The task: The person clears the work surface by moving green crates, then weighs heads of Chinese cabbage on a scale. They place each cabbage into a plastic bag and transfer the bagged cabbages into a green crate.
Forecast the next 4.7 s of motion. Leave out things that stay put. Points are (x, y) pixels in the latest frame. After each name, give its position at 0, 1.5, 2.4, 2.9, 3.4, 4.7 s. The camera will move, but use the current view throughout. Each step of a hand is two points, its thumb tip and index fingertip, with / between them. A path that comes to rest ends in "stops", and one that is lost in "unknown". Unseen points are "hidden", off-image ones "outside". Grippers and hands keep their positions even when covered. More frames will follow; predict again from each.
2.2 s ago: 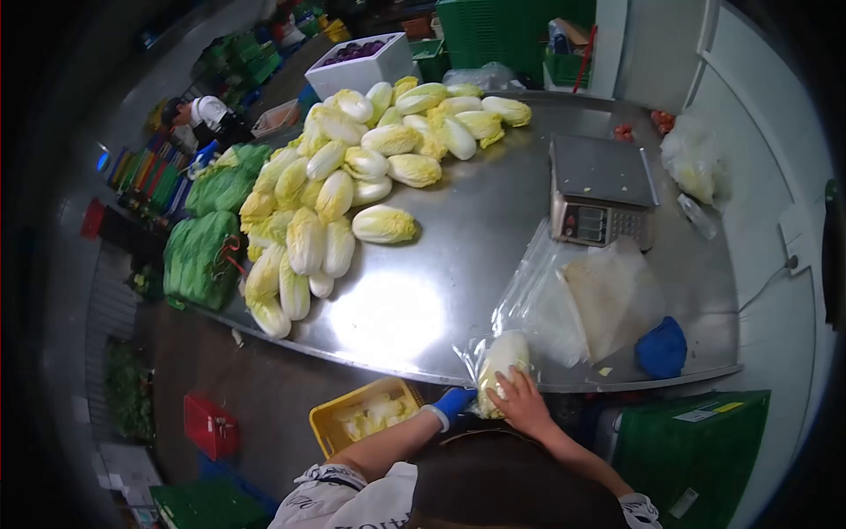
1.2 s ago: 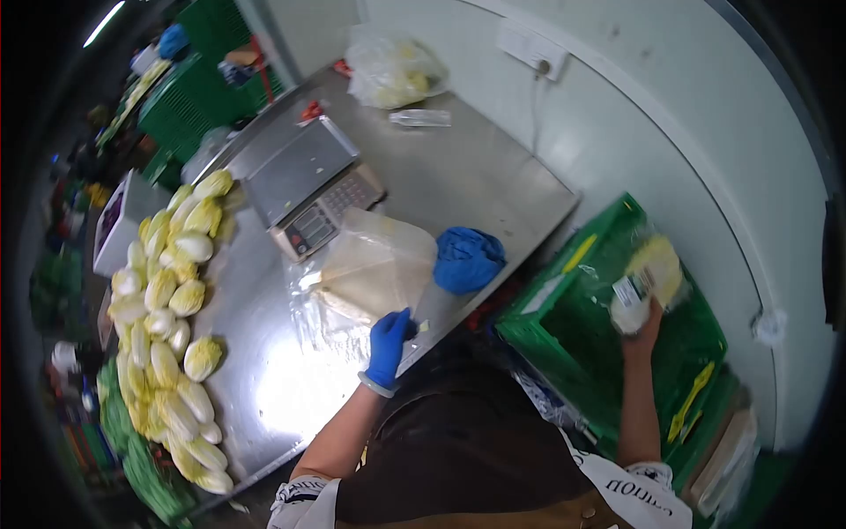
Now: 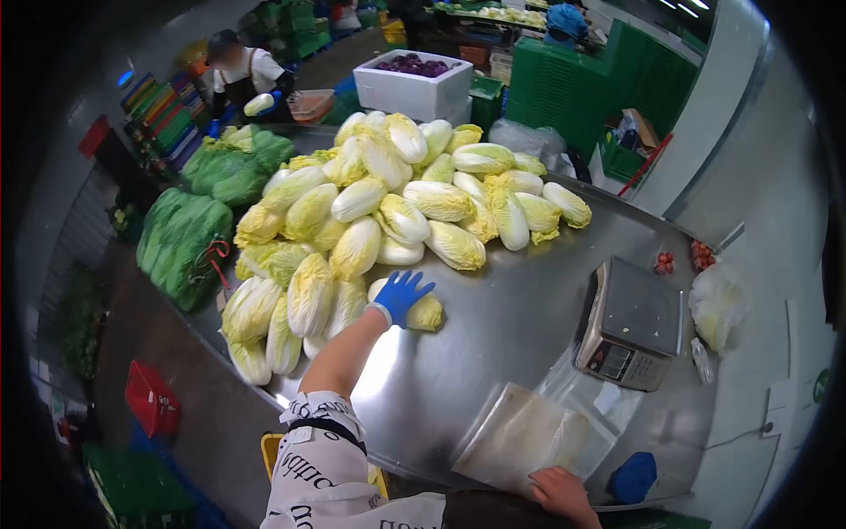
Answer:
Chinese cabbage head: (408, 305) (643, 323) stops
Chinese cabbage head: hidden (509, 285) (546, 417) (544, 430) (539, 441) outside
Chinese cabbage head: hidden (383, 163) (373, 201) (538, 439) (503, 435) outside
translucent plastic wrapping sheet: (526, 442) (526, 437) (526, 437) (526, 437) (523, 445) outside
left hand: (404, 325)/(433, 283) (512, 280)/(497, 238) (354, 204)/(345, 194) (534, 417)/(537, 392) (479, 418)/(487, 423) (550, 461)/(556, 457)
right hand: (532, 488)/(533, 479) (529, 323)/(551, 268) (557, 432)/(558, 410) (537, 456)/(569, 438) (568, 447)/(573, 445) outside/(581, 525)

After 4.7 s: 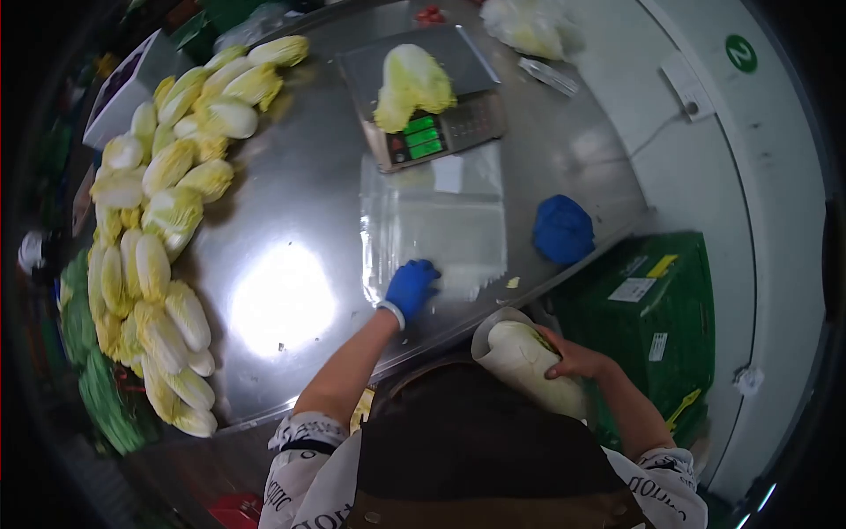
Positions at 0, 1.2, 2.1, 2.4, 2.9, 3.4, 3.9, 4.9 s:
Chinese cabbage head: (535, 354) (544, 353) (474, 265) (433, 283) (427, 305) (417, 324) (426, 311) (412, 316)
Chinese cabbage head: (524, 372) (527, 365) (434, 289) (385, 315) (392, 336) (380, 320) (386, 327) (376, 332)
translucent plastic wrapping sheet: (529, 365) (532, 364) (435, 294) (410, 317) (405, 333) (394, 348) (400, 327) (474, 196)
clear plastic bag with label: (434, 245) (475, 264) (432, 212) (392, 216) (407, 290) (403, 359) (388, 360) (402, 356)
left hand: (437, 283)/(438, 274) (487, 299)/(488, 294) (428, 235)/(408, 224) (346, 272)/(385, 264) (373, 357)/(387, 348) (333, 362)/(350, 365) (347, 366)/(374, 373) (379, 422)/(392, 417)
right hand: (545, 384)/(529, 328) (563, 364)/(540, 323) (473, 274)/(480, 238) (480, 259)/(478, 232) (476, 345)/(469, 327) (472, 334)/(477, 332) (429, 395)/(432, 370) (475, 367)/(466, 361)

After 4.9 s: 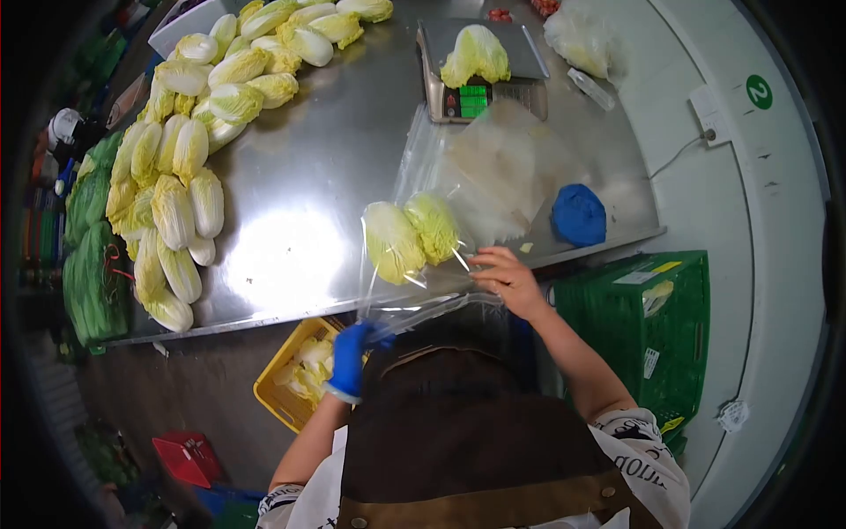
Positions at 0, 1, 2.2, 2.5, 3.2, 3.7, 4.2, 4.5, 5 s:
bagged Chinese cabbage: (657, 296) (657, 296) (657, 296) (657, 296) (657, 296) (657, 296) (651, 287) (663, 277) (657, 282)
Chinese cabbage head: (434, 227) (446, 279) (449, 276) (439, 270) (538, 254) (705, 364) (673, 356) (657, 327) (696, 312)
Chinese cabbage head: (393, 242) (404, 282) (404, 285) (399, 288) (451, 205) (684, 331) (651, 330) (640, 307) (660, 302)
clear plastic bag with label: (415, 258) (428, 294) (423, 281) (418, 282) (466, 233) (682, 344) (652, 344) (643, 319) (663, 314)
left hand: (369, 328)/(383, 329) (398, 357)/(409, 352) (377, 295)/(388, 307) (376, 297)/(382, 305) (434, 227)/(440, 204) (683, 323)/(675, 307) (646, 307)/(638, 289) (659, 298)/(651, 295) (496, 221)/(499, 226)
right hand: (482, 285)/(476, 276) (417, 380)/(420, 374) (474, 267)/(474, 292) (481, 272)/(483, 268) (560, 226)/(542, 212) (693, 379)/(689, 363) (666, 361)/(661, 355) (653, 334)/(651, 334) (563, 231)/(567, 207)

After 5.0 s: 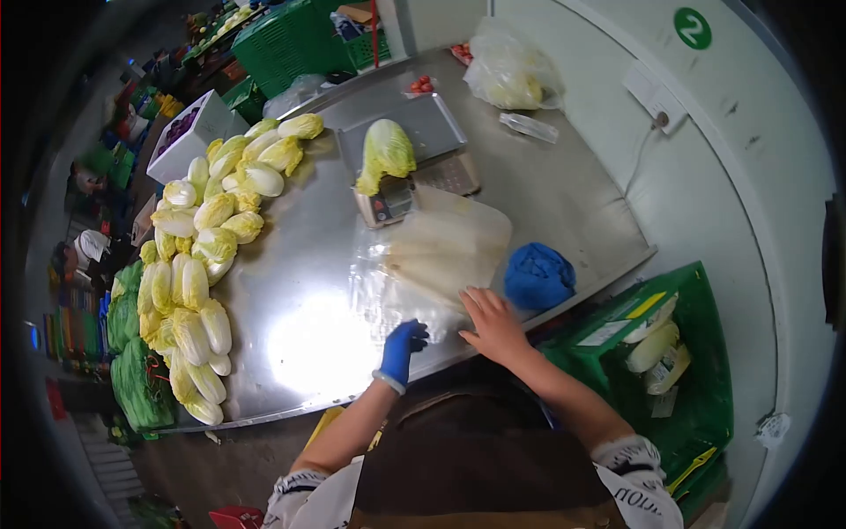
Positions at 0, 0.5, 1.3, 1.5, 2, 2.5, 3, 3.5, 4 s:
Chinese cabbage head: (387, 149) (387, 149) (330, 249) (306, 275) (295, 297) (340, 327) (338, 323) (388, 299) (393, 289)
Chinese cabbage head: hidden (162, 289) (162, 289) (162, 289) (162, 289) (162, 289) (160, 280) (215, 298) (359, 304)
translucent plastic wrapping sheet: (447, 247) (386, 300) (359, 298) stops
loose cabbage leaves: hidden hidden hidden hidden (241, 331) (253, 446) hidden hidden hidden
left hand: (417, 324)/(425, 325) (344, 306)/(344, 299) (277, 255)/(283, 248) (263, 270)/(270, 265) (241, 322)/(249, 309) (242, 426)/(241, 423) (165, 284)/(150, 279) (203, 306)/(213, 298) (338, 308)/(327, 294)
right hand: (476, 322)/(473, 298) (354, 281)/(356, 253) (308, 259)/(302, 216) (275, 290)/(279, 248) (266, 309)/(256, 281) (294, 314)/(304, 314) (302, 302)/(318, 303) (378, 290)/(384, 282) (392, 294)/(407, 267)

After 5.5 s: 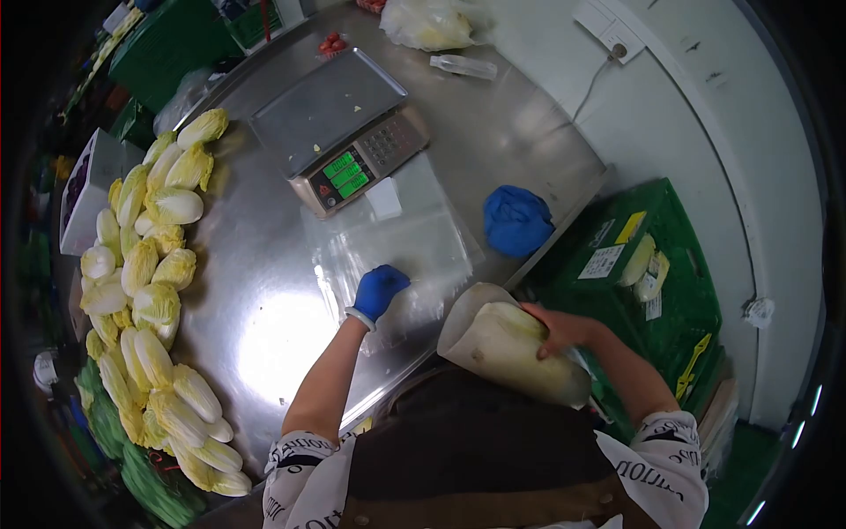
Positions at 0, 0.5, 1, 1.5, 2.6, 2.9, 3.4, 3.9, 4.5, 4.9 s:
Chinese cabbage head: (518, 333) (515, 336) (529, 342) (487, 323) (399, 338) (386, 343) (384, 366) (402, 364) (408, 349) (399, 354)
Chinese cabbage head: (505, 354) (501, 355) (515, 356) (465, 325) (370, 376) (366, 381) (368, 403) (384, 397) (383, 378) (366, 383)
translucent plastic wrapping sheet: (509, 346) (509, 349) (523, 352) (488, 329) (400, 362) (392, 366) (389, 377) (407, 382) (394, 365) (396, 386)
clear plastic bag with label: (394, 258) (394, 255) (432, 285) (437, 290) (340, 293) (337, 296) (351, 325) (392, 367) (390, 375) (386, 398)
left hand: (404, 282)/(402, 279) (428, 296)/(425, 288) (473, 318)/(476, 313) (517, 346)/(513, 317) (334, 365)/(354, 351) (326, 368)/(351, 353) (336, 390)/(353, 374) (350, 399)/(357, 395) (348, 390)/(354, 398) (317, 412)/(333, 419)
right hand: (539, 363)/(513, 308) (534, 359)/(509, 310) (533, 345)/(520, 322) (509, 321)/(485, 292) (391, 299)/(404, 291) (377, 293)/(393, 293) (410, 358)/(422, 352) (435, 363)/(446, 369) (443, 343)/(456, 355) (455, 353)/(467, 371)

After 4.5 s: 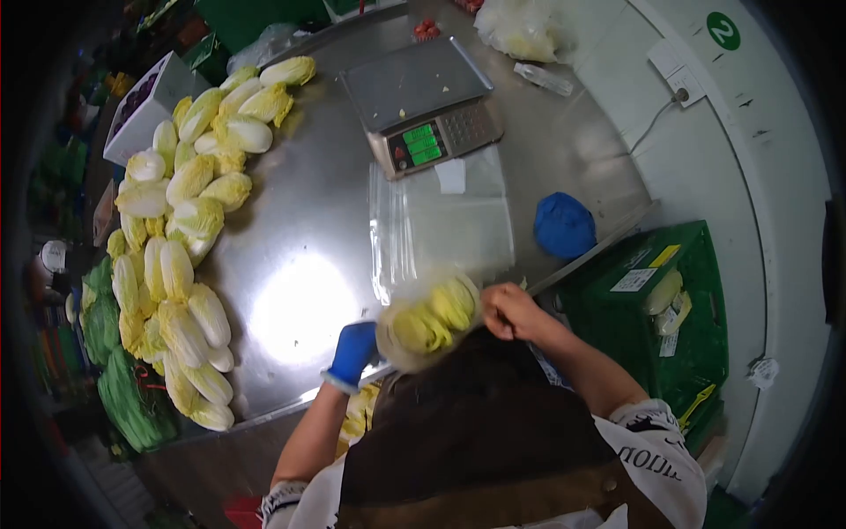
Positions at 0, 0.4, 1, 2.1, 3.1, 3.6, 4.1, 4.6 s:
Chinese cabbage head: (452, 304) (454, 294) (447, 283) (459, 315) (454, 322) (461, 336) (453, 328) (453, 322)
Chinese cabbage head: (419, 329) (410, 318) (406, 303) (420, 325) (419, 338) (427, 352) (417, 344) (424, 331)
translucent plastic wrapping sheet: (428, 324) (432, 338) (442, 297) (541, 227) stops
clear plastic bag with label: (428, 325) (430, 334) (415, 323) (449, 340) (452, 350) (446, 344) (435, 338) (437, 327)
left hand: (381, 333)/(384, 343) (353, 337)/(365, 349) (374, 331)/(388, 342) (413, 405)/(423, 402) (431, 410)/(433, 402) (419, 392)/(427, 385) (395, 349)/(406, 356) (388, 321)/(387, 302)
right hand: (487, 305)/(496, 320) (506, 304)/(511, 325) (420, 337)/(439, 328) (511, 353)/(502, 344) (591, 397)/(585, 392) (505, 342)/(502, 346) (486, 342)/(487, 328) (475, 342)/(467, 306)

